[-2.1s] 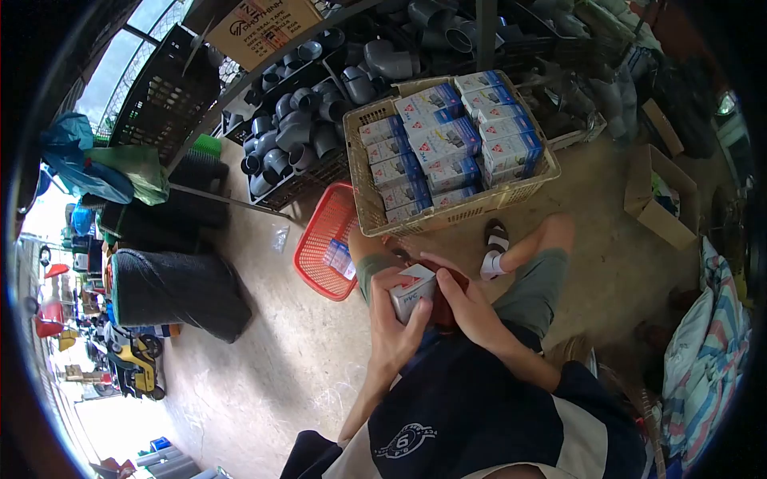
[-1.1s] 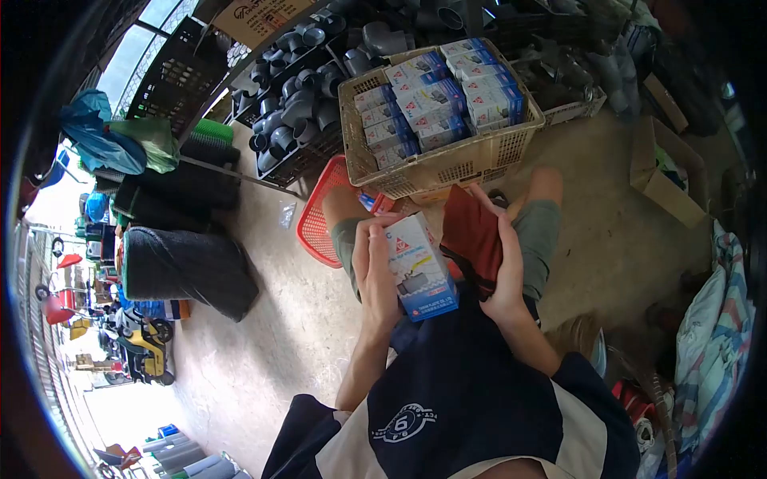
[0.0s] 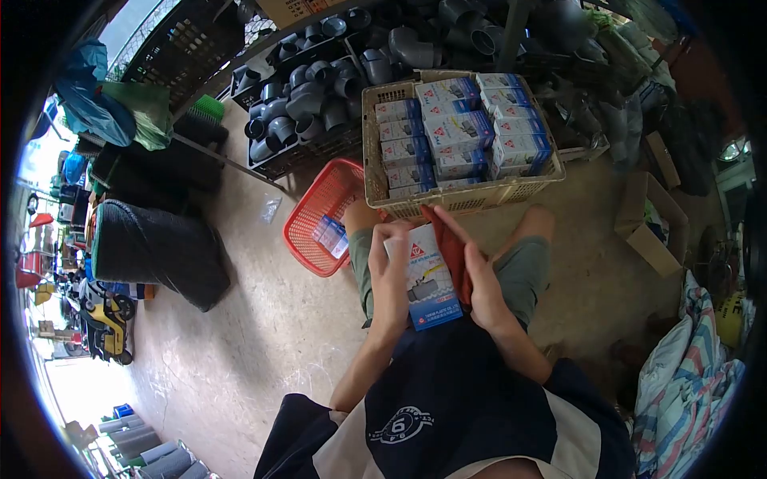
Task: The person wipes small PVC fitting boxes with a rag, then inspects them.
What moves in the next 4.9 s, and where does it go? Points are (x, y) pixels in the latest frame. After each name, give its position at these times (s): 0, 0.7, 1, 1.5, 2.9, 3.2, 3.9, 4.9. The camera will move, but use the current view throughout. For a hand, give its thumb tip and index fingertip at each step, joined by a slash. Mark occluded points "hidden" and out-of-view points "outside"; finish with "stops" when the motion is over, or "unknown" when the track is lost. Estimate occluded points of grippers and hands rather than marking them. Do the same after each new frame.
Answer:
white and blue PVC fitting box: (427, 278) (399, 260) (422, 262) (394, 258) (383, 245) (401, 247) (427, 263) (385, 238)
dark red rag: (453, 254) (446, 261) (462, 263) (446, 279) (421, 290) (443, 247) (457, 236) (466, 262)
left hand: (394, 231)/(409, 232) (410, 237)/(397, 234) (413, 225)/(405, 227) (348, 220)/(371, 214) (327, 209)/(374, 201) (351, 219)/(395, 207) (396, 232)/(418, 225) (319, 201)/(382, 182)
right hand: (466, 240)/(437, 211) (436, 285)/(433, 226) (453, 289)/(451, 233) (448, 291)/(434, 248) (422, 341)/(398, 302) (432, 308)/(418, 242) (432, 257)/(431, 206) (484, 233)/(453, 223)

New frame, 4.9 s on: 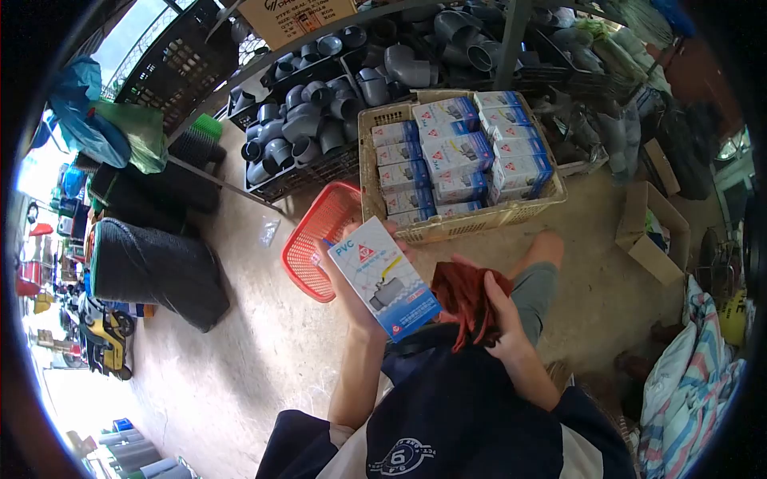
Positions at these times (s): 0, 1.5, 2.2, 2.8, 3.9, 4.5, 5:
white and blue PVC fitting box: (383, 280) (409, 301) (372, 334) (361, 332) hidden (310, 267) (337, 245)
dark red rag: (467, 299) (450, 327) (384, 323) (382, 332) (367, 308) (482, 293) (480, 323)
left hand: (314, 242)/(379, 221) (375, 269)/(374, 253) (333, 292)/(382, 273) (313, 309)/(352, 285) (407, 329)/(372, 283) (295, 260)/(293, 260) (322, 245)/(329, 250)
right hand: (486, 271)/(454, 259) (443, 307)/(420, 297) (375, 324)/(362, 282) (374, 316)/(368, 279) (371, 320)/(356, 289) (481, 281)/(478, 284) (477, 310)/(477, 313)

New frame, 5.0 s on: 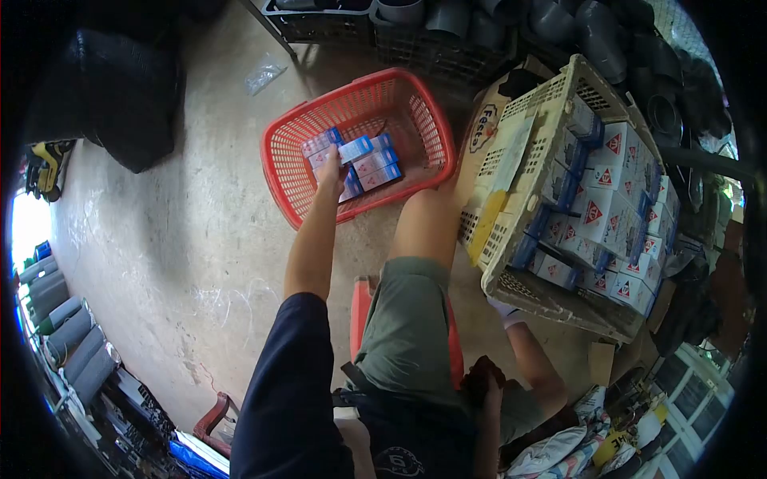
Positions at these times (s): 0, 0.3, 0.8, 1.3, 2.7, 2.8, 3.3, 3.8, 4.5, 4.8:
white and blue PVC fitting box: (352, 151) (358, 130) stops
dark red rag: (482, 381) (480, 383) (483, 358) (474, 322) (561, 412) (543, 410) (518, 383) (517, 391) (492, 380) (457, 418)
white and blue PVC fitting box: (611, 223) (611, 223) (611, 223) (611, 223) (460, 366) (454, 369) (446, 357) (444, 359) (439, 345) (436, 338)
left hand: (332, 142)/(337, 151) (328, 140)/(327, 150) (330, 252)/(336, 245) (535, 323)/(554, 305) (474, 358)/(511, 359) (476, 352)/(505, 351) (461, 342)/(481, 322) (456, 349)/(472, 324) unknown
right hand: (489, 369)/(482, 364) (487, 372)/(479, 367) (486, 351)/(490, 341) (476, 322)/(474, 311) (555, 418)/(586, 391) (521, 415)/(562, 393) (481, 392)/(512, 369) (476, 400)/(505, 377) (455, 386)/(480, 366) (425, 432)/(440, 416)

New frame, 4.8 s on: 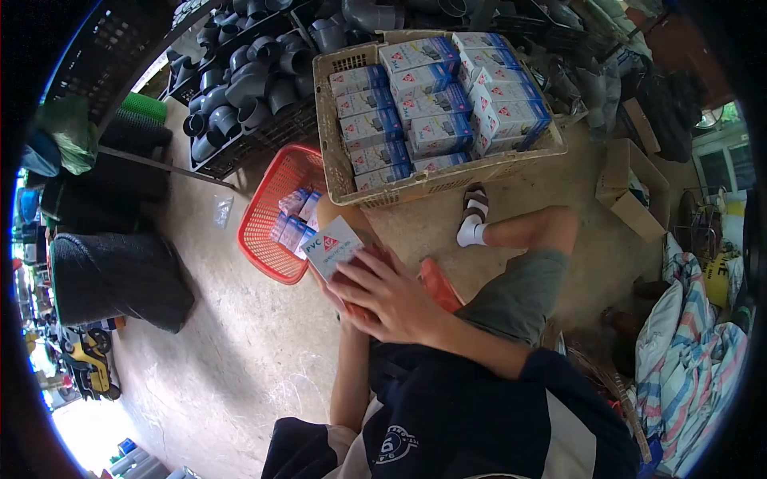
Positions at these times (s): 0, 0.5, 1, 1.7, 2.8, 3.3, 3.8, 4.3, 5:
dark red rag: (366, 287) (372, 292) (386, 286) (420, 287) (405, 264) (427, 317) (401, 304) (412, 271) (415, 290)
white and blue PVC fitting box: (374, 270) (361, 262) (371, 262) (373, 267) (387, 283) (379, 281) (387, 266) (392, 284) (378, 272)
right hand: (351, 312)/(337, 284) (358, 318)/(342, 293) (370, 314)/(354, 288) (413, 286)/(417, 255) (391, 260)/(388, 220) (425, 310)/(419, 266) (390, 327)/(373, 293) (408, 290)/(402, 250) (408, 298)/(411, 256)

